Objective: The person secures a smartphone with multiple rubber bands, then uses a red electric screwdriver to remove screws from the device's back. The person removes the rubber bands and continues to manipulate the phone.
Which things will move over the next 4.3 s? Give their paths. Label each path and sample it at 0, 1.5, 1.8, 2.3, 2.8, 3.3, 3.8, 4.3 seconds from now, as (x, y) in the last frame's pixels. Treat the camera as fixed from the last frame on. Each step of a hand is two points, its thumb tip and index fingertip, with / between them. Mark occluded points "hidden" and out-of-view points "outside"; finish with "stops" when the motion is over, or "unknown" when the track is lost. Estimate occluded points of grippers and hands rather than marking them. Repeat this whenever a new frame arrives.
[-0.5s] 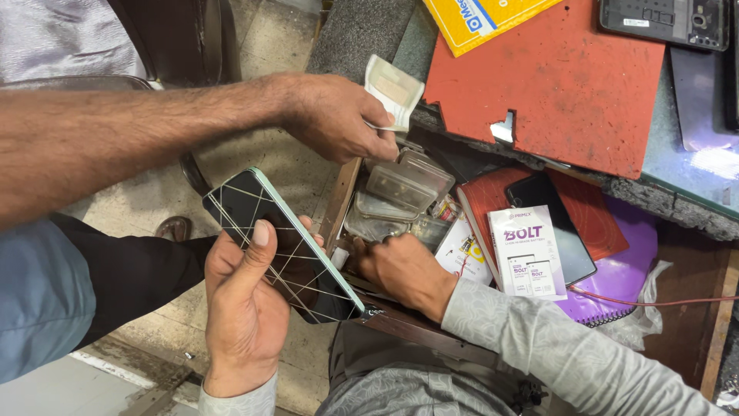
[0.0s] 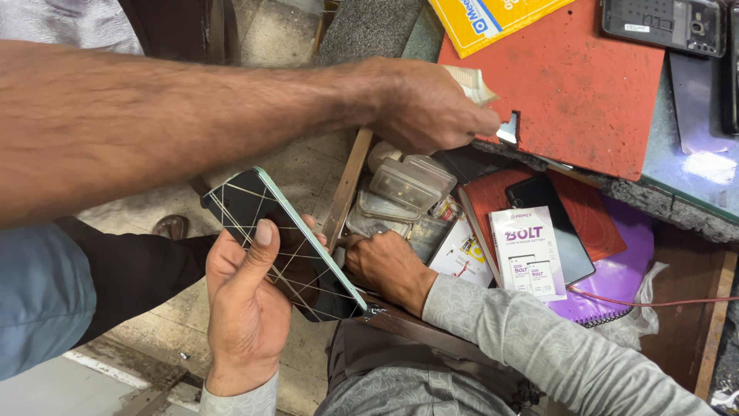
mint green smartphone: (285, 246) (279, 247) (281, 247) (277, 247) (290, 247) (460, 287) (508, 287) (536, 263)
thin pale rubber band: hidden hidden hidden hidden hidden (475, 248) (597, 254) (562, 246)
left hand: (266, 226)/(280, 210) (258, 228)/(275, 215) (260, 228)/(278, 215) (261, 228)/(277, 212) (276, 229)/(288, 209) (478, 260)/(480, 238) (506, 276)/(508, 259) (553, 253)/(548, 240)
right hand: (358, 261)/(363, 259) (374, 276)/(362, 260) (373, 259)/(382, 257) (381, 263)/(378, 258) (373, 270)/(377, 269) (498, 254)/(501, 238) (640, 252)/(671, 242) (671, 306)/(647, 267)

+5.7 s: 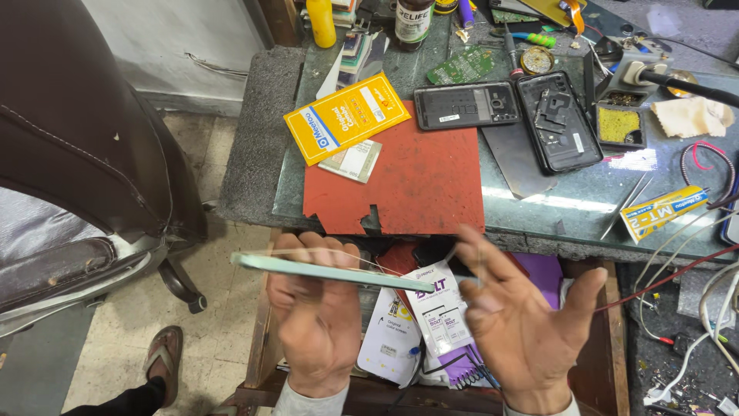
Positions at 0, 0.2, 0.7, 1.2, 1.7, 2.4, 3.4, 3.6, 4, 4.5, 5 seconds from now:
mint green smartphone: (333, 273) (388, 323) (382, 320) (371, 317) (375, 278) (429, 336) (375, 308) (377, 312) (380, 316) (379, 319) (333, 294)
left hand: (311, 276)/(312, 279) (410, 322)/(393, 311) (417, 346)/(393, 314) (404, 333)/(395, 316) (354, 275)/(355, 244) (379, 285)/(467, 311) (320, 268)/(406, 266) (322, 271)/(414, 272) (327, 273)/(419, 277) (325, 276)/(422, 281) (269, 268)/(365, 241)
right hand: (614, 294)/(482, 237) (470, 375)/(413, 258) (430, 375)/(410, 318) (427, 388)/(415, 304) (434, 314)/(441, 263) (508, 263)/(486, 246) (468, 322)/(461, 310) (444, 325)/(436, 310) (428, 321)/(421, 309) (434, 324)/(426, 320) (496, 286)/(482, 275)

